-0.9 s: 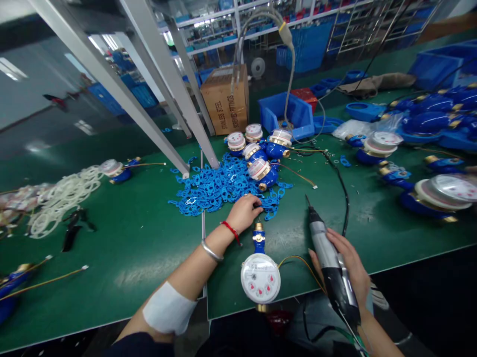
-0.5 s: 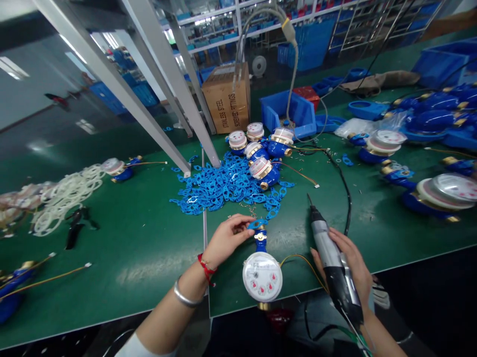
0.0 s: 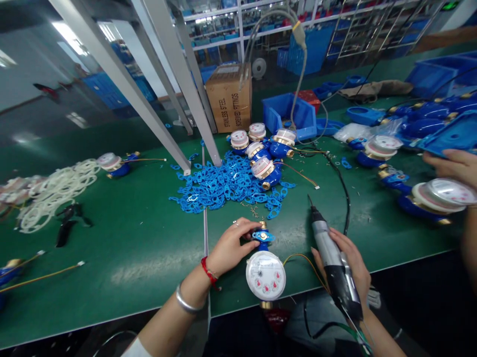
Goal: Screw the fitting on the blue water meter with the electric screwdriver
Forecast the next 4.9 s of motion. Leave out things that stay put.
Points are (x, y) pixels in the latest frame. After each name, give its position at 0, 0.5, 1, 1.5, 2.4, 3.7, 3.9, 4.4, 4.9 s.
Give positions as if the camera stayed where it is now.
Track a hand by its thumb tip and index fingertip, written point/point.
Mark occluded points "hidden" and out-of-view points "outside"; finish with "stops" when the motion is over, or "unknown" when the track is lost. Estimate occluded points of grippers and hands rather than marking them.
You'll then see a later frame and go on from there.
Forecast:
black and silver electric screwdriver: (335, 265) (333, 264) (344, 257) (355, 208) (355, 211) (364, 284) (363, 284) (366, 253) (345, 237)
small metal screw: hidden hidden hidden hidden hidden (258, 219) (219, 239) (237, 253) (236, 249)
left hand: (258, 241)/(264, 226) (255, 214)/(256, 213) (249, 204)/(248, 206) (244, 203)/(240, 200) (251, 211)/(253, 212) (254, 214)/(255, 223) (254, 209)/(261, 216) (266, 241)/(267, 235) (264, 242)/(266, 235)
right hand: (314, 251)/(330, 234) (313, 251)/(329, 234) (319, 249)/(354, 226) (324, 204)/(330, 190) (302, 197)/(329, 159) (301, 260)/(341, 205) (304, 260)/(348, 202) (310, 248)/(328, 215) (297, 239)/(311, 214)

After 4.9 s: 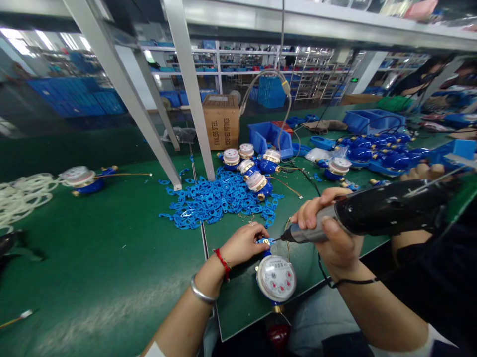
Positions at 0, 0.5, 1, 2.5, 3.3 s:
black and silver electric screwdriver: (353, 213) (331, 202) (319, 200) (331, 220) (337, 220)
left hand: (269, 247)/(270, 241) (270, 248)/(270, 242) (269, 248)/(269, 241) (258, 220)/(264, 215) (259, 221)/(263, 213)
right hand: (323, 220)/(326, 204) (294, 215)/(297, 204) (281, 216)/(285, 201) (301, 225)/(310, 194) (313, 224)/(320, 192)

